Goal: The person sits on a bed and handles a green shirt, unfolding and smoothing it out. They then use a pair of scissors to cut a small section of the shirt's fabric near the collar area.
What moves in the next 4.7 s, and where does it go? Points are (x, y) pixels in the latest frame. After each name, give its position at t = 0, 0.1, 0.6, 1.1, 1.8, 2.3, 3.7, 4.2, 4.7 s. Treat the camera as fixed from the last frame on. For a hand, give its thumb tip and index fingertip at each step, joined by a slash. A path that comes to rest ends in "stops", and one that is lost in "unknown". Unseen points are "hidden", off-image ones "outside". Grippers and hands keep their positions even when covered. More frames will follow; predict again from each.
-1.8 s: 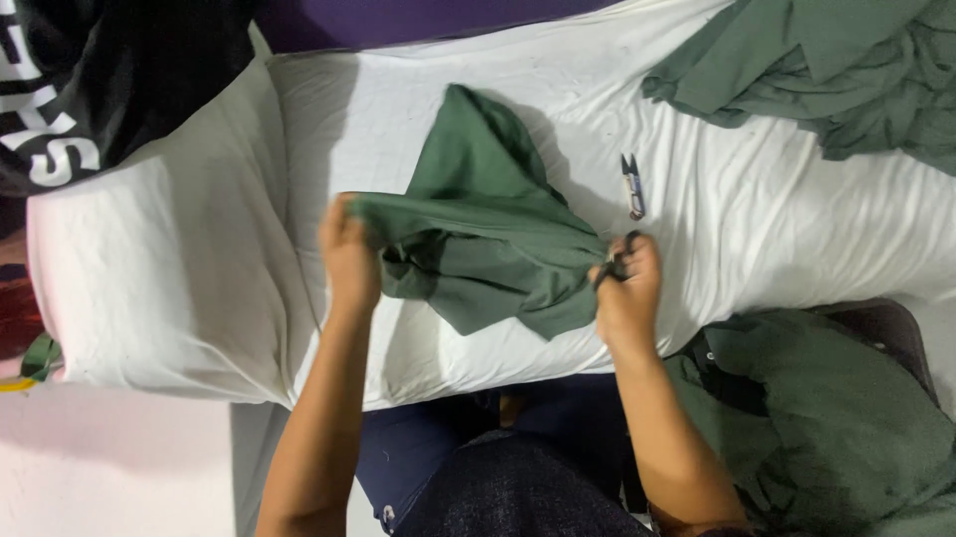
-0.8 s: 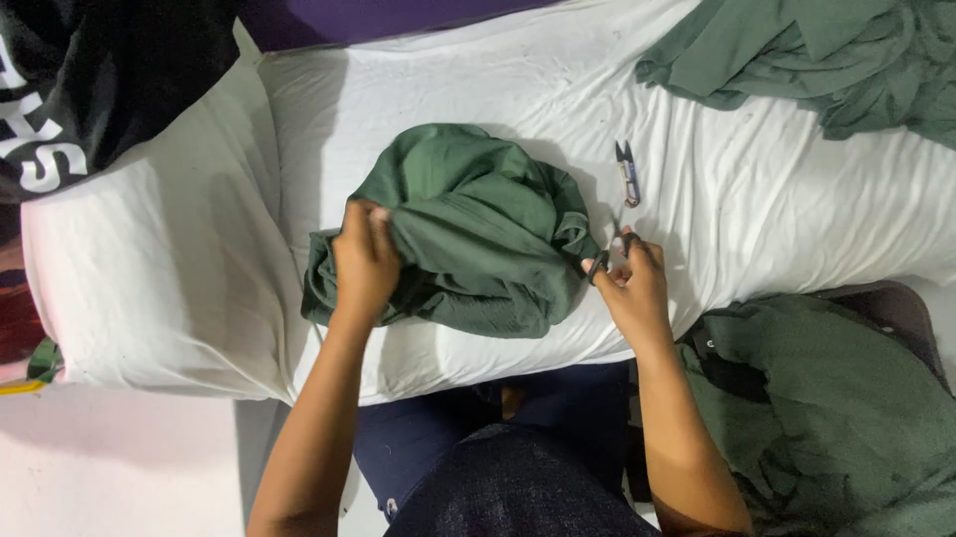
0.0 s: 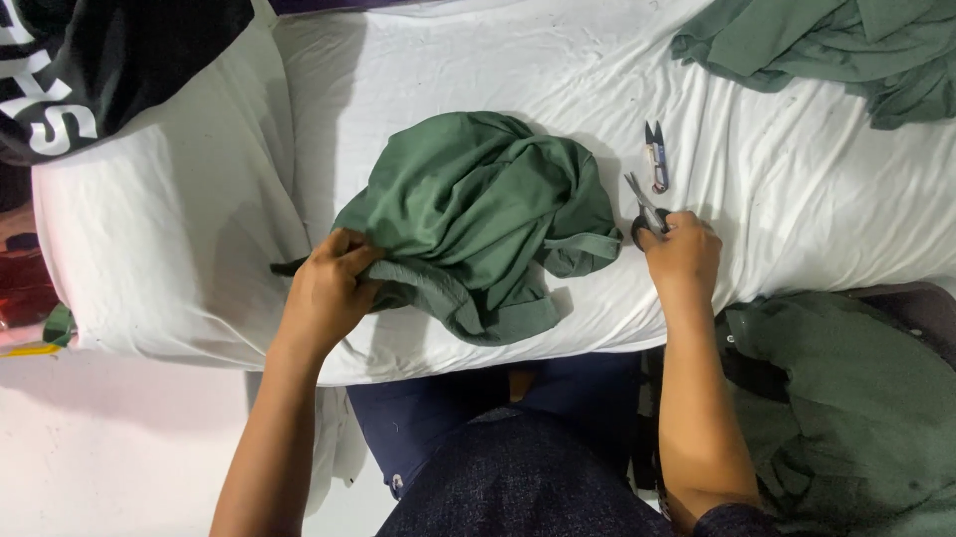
green shirt: (475, 221) (478, 219) (481, 223) (460, 192) (450, 206) (449, 209) (428, 207) (458, 229) (447, 231)
black-handled scissors: (647, 212) (647, 216) (623, 221) stops
left hand: (376, 280)/(381, 257) (372, 268)/(381, 239) (399, 286)/(388, 217) (299, 143)/(260, 87) (420, 245)/(402, 239) (457, 237)/(417, 175) (435, 281)/(382, 234) (337, 232)/(323, 241) (344, 259)/(362, 233)
right hand: (644, 231)/(669, 224) (647, 235)/(674, 222) (574, 205)/(590, 188) (564, 89)/(610, 46) (482, 192)/(495, 180) (538, 140)/(522, 137) (493, 242)/(522, 205) (611, 148)/(630, 142) (508, 225)/(516, 220)

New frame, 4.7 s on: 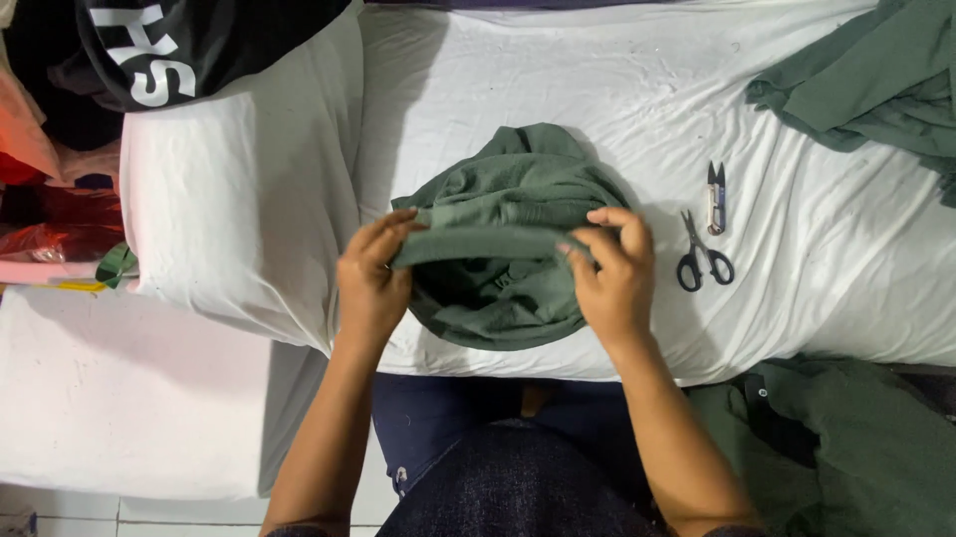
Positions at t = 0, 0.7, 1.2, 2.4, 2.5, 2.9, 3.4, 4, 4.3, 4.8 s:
green shirt: (508, 239) (510, 232) (519, 235) (504, 239) (503, 238) (525, 238) (514, 246) (525, 262) (512, 242) (509, 249)
left hand: (403, 250)/(427, 228) (428, 214)/(420, 207) (384, 234)/(371, 219) (432, 274)/(434, 282) (472, 278)/(459, 256) (457, 224)/(461, 205) (434, 215)/(446, 203) (459, 231)/(454, 230) (538, 310)/(522, 275) (532, 314)/(520, 286)
right hand: (566, 242)/(576, 239) (586, 262)/(605, 246) (678, 206)/(668, 217) (614, 246)/(616, 254) (603, 246)/(600, 250) (619, 219)/(665, 206) (593, 247)/(589, 258) (640, 216)/(629, 235) (616, 214)/(598, 225) (608, 236)/(599, 237)

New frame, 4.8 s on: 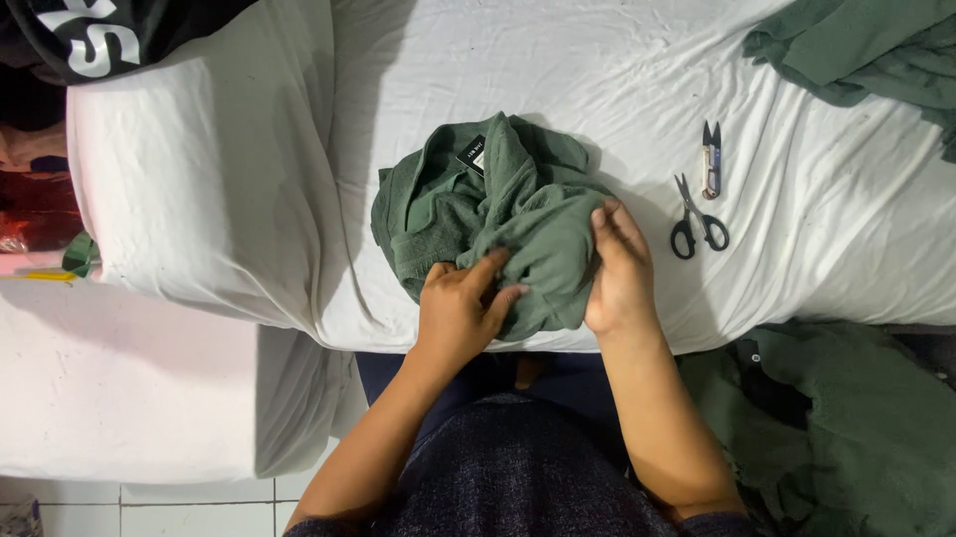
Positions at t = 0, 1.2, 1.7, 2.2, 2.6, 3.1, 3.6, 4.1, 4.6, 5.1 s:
green shirt: (493, 221) (497, 229) (502, 218) (497, 201) (494, 209) (504, 215) (497, 224) (504, 206) (500, 219) (515, 217)
left hand: (520, 288)/(506, 259) (475, 201)/(504, 211) (497, 217)/(512, 217) (531, 268)/(508, 216) (543, 266)/(534, 233) (508, 248)/(490, 227) (454, 234)/(454, 233) (527, 246)/(519, 238) (467, 221)/(476, 266) (545, 263)/(569, 259)
right hand: (596, 203)/(587, 204) (591, 221)/(586, 224) (535, 276)/(553, 269) (606, 228)/(615, 229) (598, 252)/(598, 230) (632, 330)/(611, 362) (615, 196)/(613, 183) (605, 169)/(610, 171) (526, 276)/(535, 273) (667, 286)/(707, 291)

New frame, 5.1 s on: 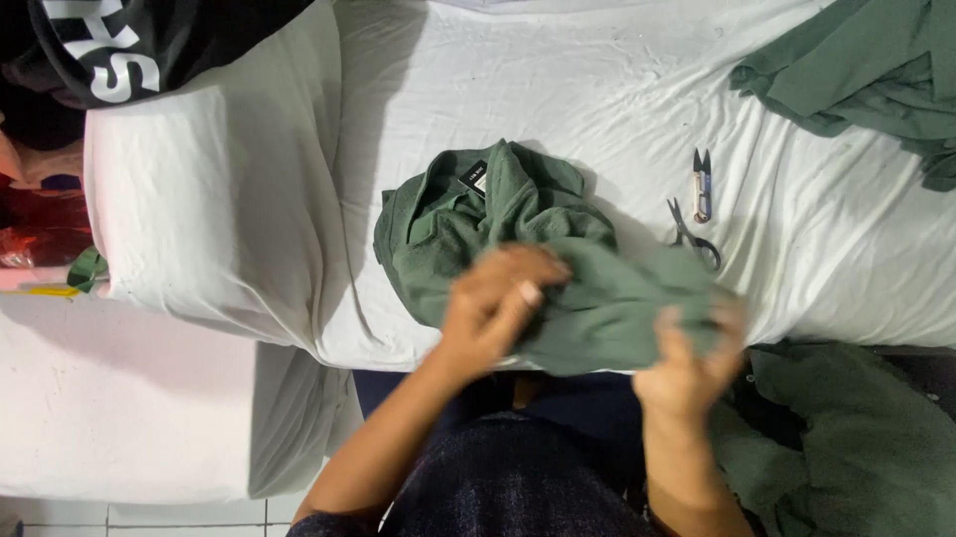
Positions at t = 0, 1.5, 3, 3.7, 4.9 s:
green shirt: (515, 239) (521, 230) (520, 223) (512, 226) (518, 219)
left hand: (544, 283)/(567, 279) (477, 264)/(472, 236) (400, 274)/(416, 264) (476, 288)/(476, 267) (458, 317)/(445, 301)
right hand: (662, 306)/(700, 311) (605, 259)/(609, 256) (503, 265)/(508, 259) (545, 236)/(544, 252) (480, 329)/(495, 315)

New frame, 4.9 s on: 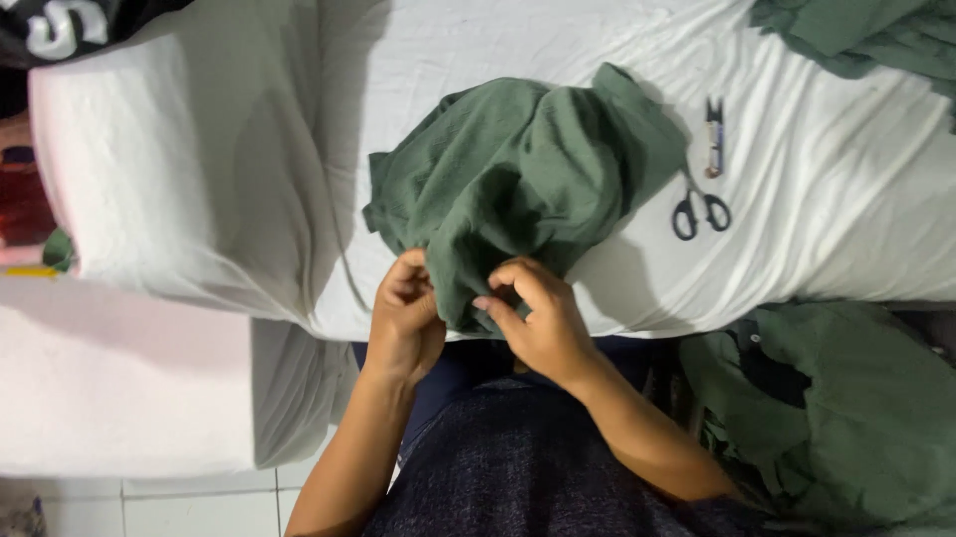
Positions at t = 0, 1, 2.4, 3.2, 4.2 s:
green shirt: (515, 179) (520, 180) (514, 194) (527, 200) (507, 203)
left hand: (453, 287)/(439, 270) (507, 319)/(523, 308) (452, 279)/(452, 266) (479, 244)/(477, 235) (346, 239)/(338, 217)
right hand: (477, 298)/(492, 284) (560, 304)/(561, 283) (576, 261)/(579, 270) (702, 245)/(693, 224) (593, 215)/(630, 185)

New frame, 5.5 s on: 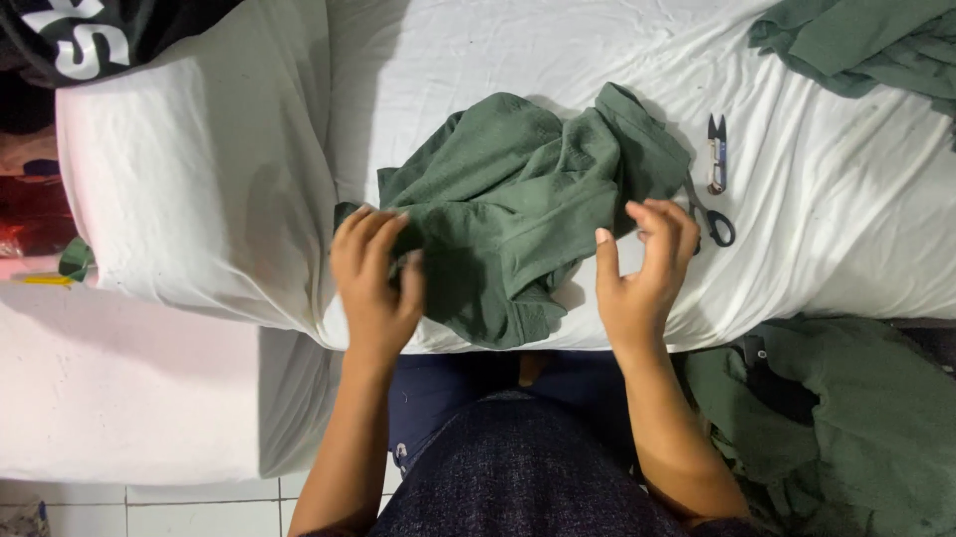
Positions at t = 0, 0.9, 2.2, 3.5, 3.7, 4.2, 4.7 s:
green shirt: (515, 206) (507, 205) (545, 238) (485, 131) (486, 157) (503, 202) (500, 225)
left hand: (414, 251)/(404, 216) (437, 234)/(434, 228) (334, 170)/(344, 178) (330, 58)/(296, 45) (449, 265)/(436, 245) (374, 299)/(385, 292) (404, 309)/(413, 306)
right hand: (605, 225)/(629, 207) (501, 264)/(501, 287) (820, 201)/(804, 188) (657, 67)/(683, 39) (582, 256)/(575, 221) (724, 242)/(712, 238) (624, 252)/(656, 225)

